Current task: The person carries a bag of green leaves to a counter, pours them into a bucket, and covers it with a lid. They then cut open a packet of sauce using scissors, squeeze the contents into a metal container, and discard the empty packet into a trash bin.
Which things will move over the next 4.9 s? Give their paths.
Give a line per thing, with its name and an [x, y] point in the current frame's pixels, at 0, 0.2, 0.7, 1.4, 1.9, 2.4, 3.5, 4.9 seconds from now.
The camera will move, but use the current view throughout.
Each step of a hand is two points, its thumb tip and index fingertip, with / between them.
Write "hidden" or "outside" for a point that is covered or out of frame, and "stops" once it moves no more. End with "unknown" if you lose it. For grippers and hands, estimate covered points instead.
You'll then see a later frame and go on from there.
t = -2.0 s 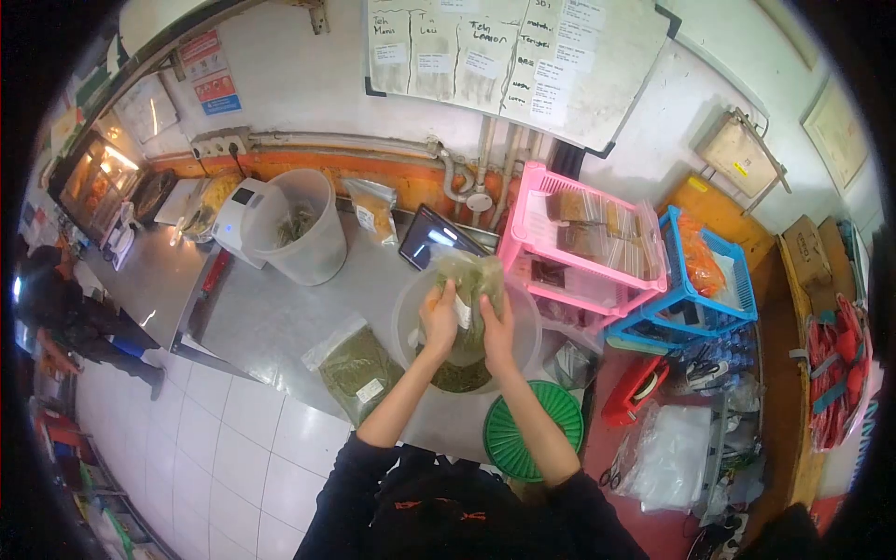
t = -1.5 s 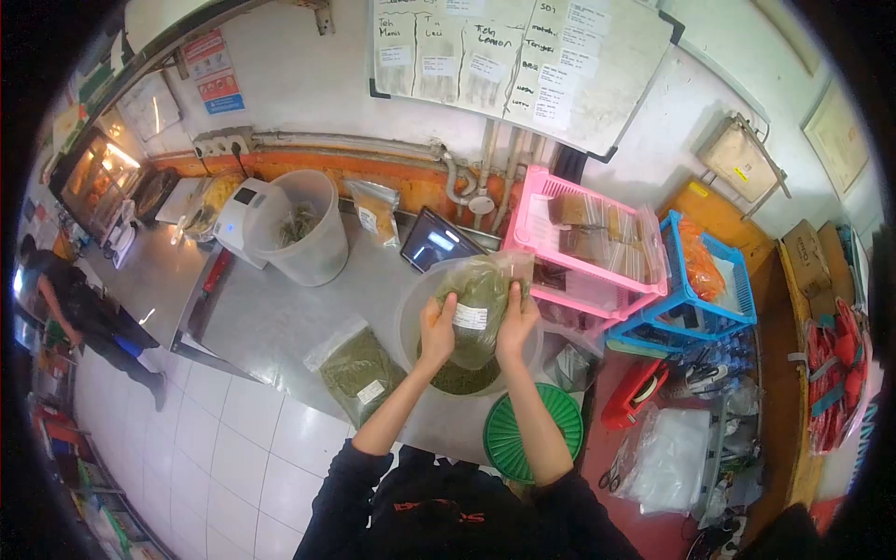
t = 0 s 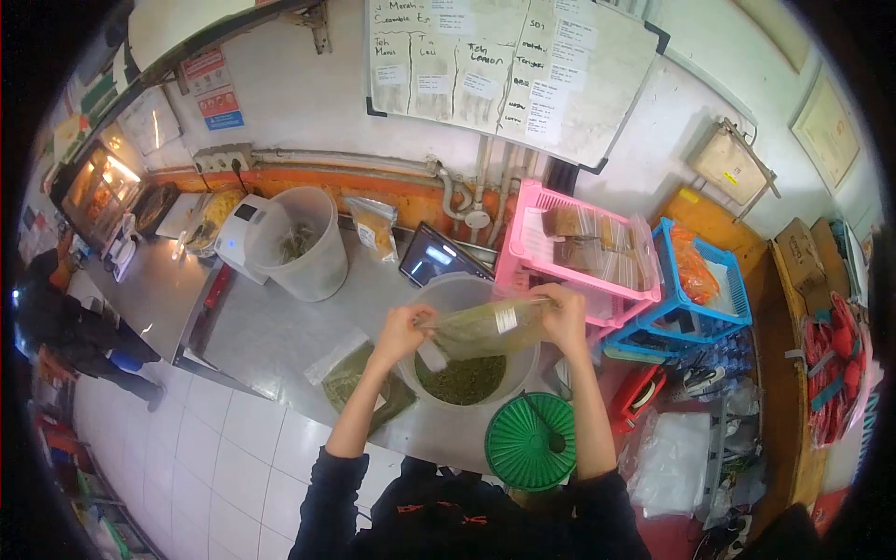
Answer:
clear bag of green leaves: [484, 329] [486, 322] [490, 318] [476, 304] [521, 367] [564, 521] hidden hidden
clear bag of green leaves: [356, 384] [356, 384] [356, 384] [356, 384] [356, 384] [356, 384] [359, 391] [355, 365]
black-handled scissors: [615, 479] [615, 479] [615, 479] [615, 479] [615, 479] [615, 479] [615, 479] [642, 460]
left hand: [437, 331]/[434, 310] [437, 326]/[433, 312] [431, 312]/[430, 304] [421, 322]/[420, 314] [503, 356]/[510, 343] [587, 545]/[606, 520] [389, 425]/[387, 412] [352, 359]/[353, 354]
right hand: [546, 299]/[535, 288] [541, 290]/[533, 278] [527, 312]/[527, 264] [518, 304]/[517, 274] [506, 402]/[538, 375] [556, 522]/[564, 514] [547, 491]/[549, 491] [641, 456]/[641, 453]

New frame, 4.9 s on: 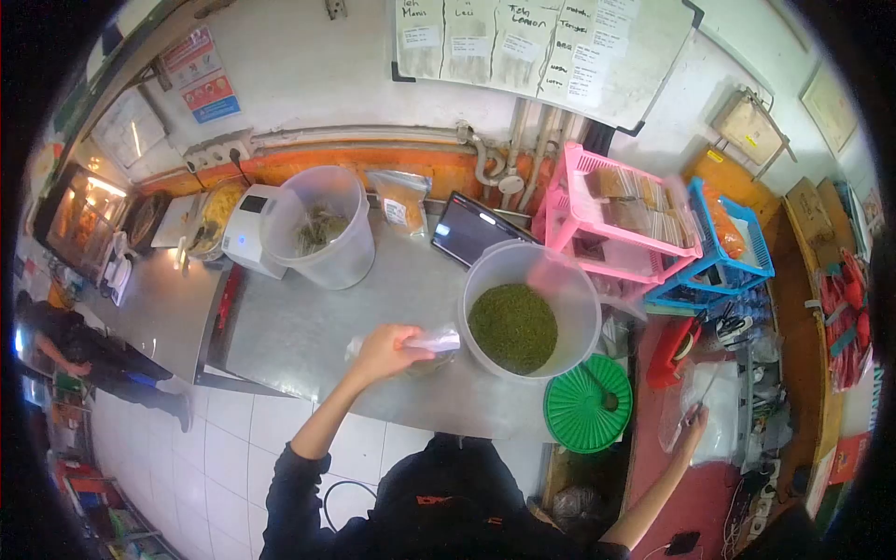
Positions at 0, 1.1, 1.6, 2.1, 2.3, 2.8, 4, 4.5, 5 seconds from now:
clear bag of green leaves: [413, 353] [426, 367] [442, 363] [444, 364] [444, 363] [442, 363] [463, 379] stops
black-handled scissors: [696, 409] [551, 403] [545, 415] [531, 408] [526, 408] [476, 404] [712, 313] [702, 316] [702, 316]
left hand: [423, 348]/[420, 342] [474, 380]/[476, 375] [480, 378]/[496, 382] [490, 379]/[501, 383] [493, 379]/[502, 383] [487, 382]/[496, 383] [449, 365]/[455, 365] [413, 373]/[412, 367] [384, 391]/[386, 381]
right hand: [694, 406]/[693, 403] [563, 424]/[579, 413] [559, 433]/[572, 418] [540, 423]/[552, 411] [527, 416]/[537, 405] [473, 401]/[476, 390] [709, 321]/[709, 325] [700, 315]/[700, 304] [495, 420]/[503, 381]

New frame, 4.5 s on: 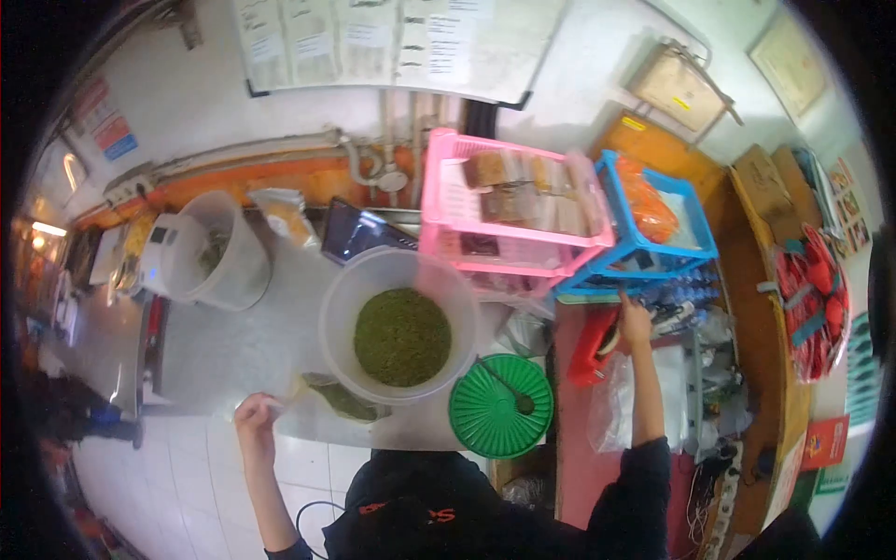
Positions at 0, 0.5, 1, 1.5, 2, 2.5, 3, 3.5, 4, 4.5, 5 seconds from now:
clear bag of green leaves: [340, 399] [340, 399] [335, 421] [377, 381] [388, 356] [408, 323] [411, 320] [415, 312] [422, 318] [441, 299] [431, 297]
left hand: [270, 406]/[270, 400] [259, 421]/[261, 410] [296, 432]/[291, 404] [333, 382]/[320, 340] [360, 316]/[368, 287] [363, 309]/[379, 290] [374, 291]/[385, 282] [386, 279]/[383, 268] [423, 301]/[418, 279] [357, 298]/[361, 291] [367, 286]/[364, 278]
right hand: [623, 307]/[623, 295] [383, 438]/[388, 398] [371, 429]/[364, 403] [399, 404]/[409, 376] [465, 380]/[442, 328] [467, 311]/[442, 321] [469, 313]/[472, 297] [470, 304]/[484, 279] [441, 304]/[443, 273] [479, 290]/[483, 275] [458, 295]/[460, 282]

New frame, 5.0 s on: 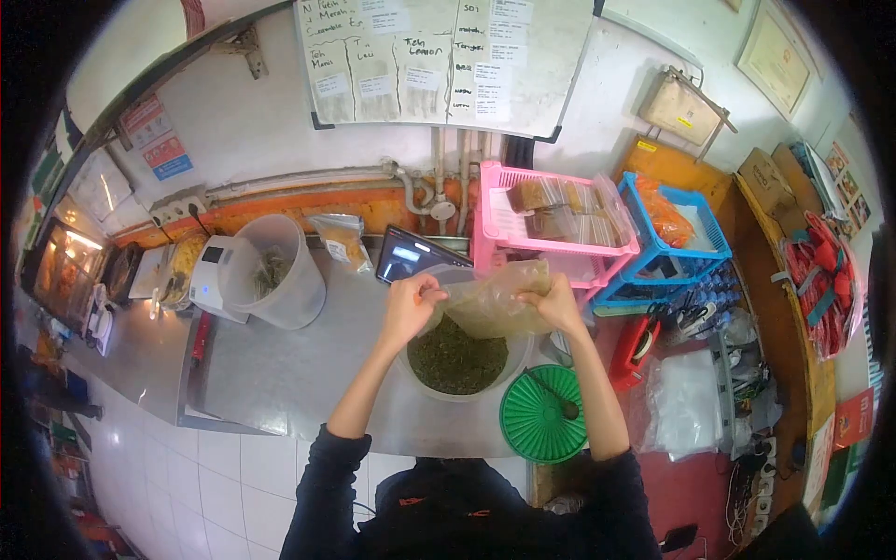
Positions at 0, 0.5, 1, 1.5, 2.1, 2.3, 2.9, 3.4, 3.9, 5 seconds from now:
clear bag of green leaves: [493, 301] [490, 302] [459, 287] [506, 322] [555, 494] [567, 482] hidden hidden hidden hidden
translucent bucket of green leaves: [459, 337] [459, 337] [459, 337] [459, 337] [459, 337] [459, 337] [459, 337] [459, 337] [459, 337] [499, 405]
round green lid: [546, 414] [546, 414] [546, 414] [546, 414] [546, 414] [546, 414] [546, 414] [551, 419] [545, 362] [514, 392]
dark long-handled spoon: [554, 393] [554, 393] [554, 393] [554, 393] [554, 393] [554, 393] [566, 405] [489, 333] hidden hidden
left hand: [440, 291]/[436, 284] [439, 289]/[438, 281] [425, 293]/[425, 274] [491, 327]/[497, 301] [515, 461]/[523, 454] [527, 440]/[537, 431] [558, 404]/[561, 396] [483, 361]/[472, 328] [407, 342]/[389, 316] [462, 373]/[458, 361]
right hand: [518, 296]/[518, 286] [517, 295]/[525, 283] [470, 301]/[479, 271] [503, 332]/[515, 311] [570, 501]/[566, 492] [583, 488]/[581, 482] [577, 449]/[576, 448] [566, 457]/[567, 449] [593, 409]/[589, 392] [576, 414]/[574, 404]

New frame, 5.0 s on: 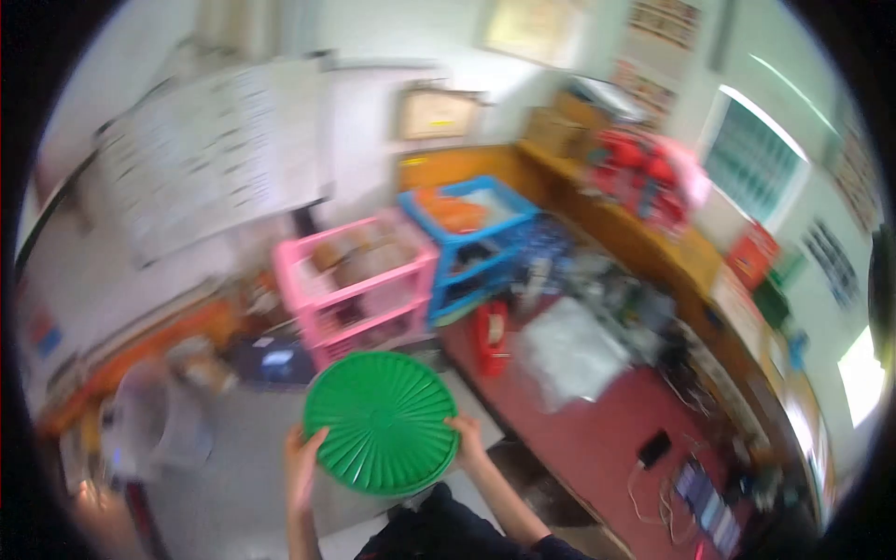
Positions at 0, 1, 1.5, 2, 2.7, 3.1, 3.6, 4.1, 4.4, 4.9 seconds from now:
translucent bucket of green leaves: [381, 441] [743, 245] [726, 227] [717, 221] hidden hidden hidden hidden hidden hidden
round green lid: [381, 423] [765, 208] [745, 195] [740, 200] hidden hidden hidden hidden hidden hidden
left hand: [322, 427]/[319, 419] [582, 360]/[582, 356] [565, 357]/[563, 356] [594, 371]/[574, 339] outside unknown
right hand: [448, 414]/[443, 407] [794, 245]/[792, 243] [766, 212]/[764, 214] [741, 221]/[742, 219] outside unknown

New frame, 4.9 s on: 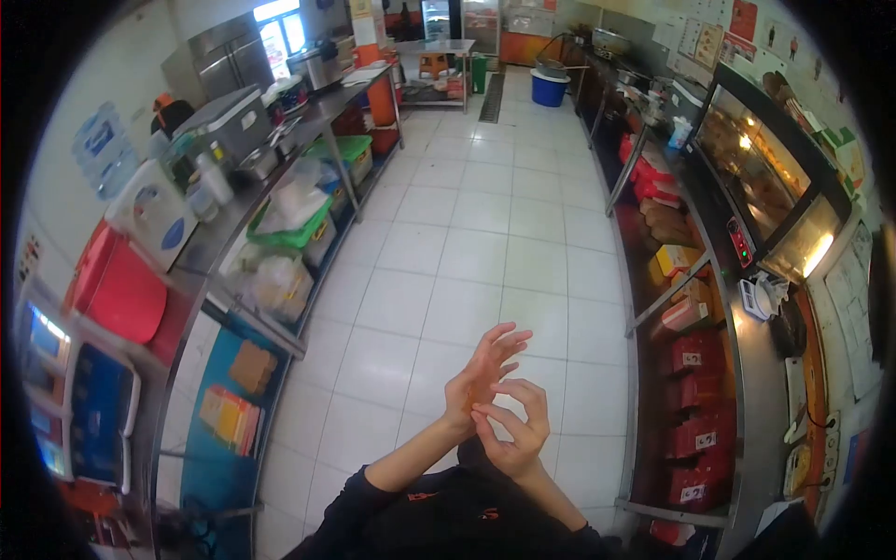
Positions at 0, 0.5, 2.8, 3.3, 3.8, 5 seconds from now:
packet of orange sauce: hidden hidden [630, 92] [630, 92] [631, 93] [671, 116]
left hand: [481, 347]/[511, 320] [501, 149]/[522, 152] unknown
right hand: [476, 412]/[479, 400] [500, 188]/[503, 178] unknown

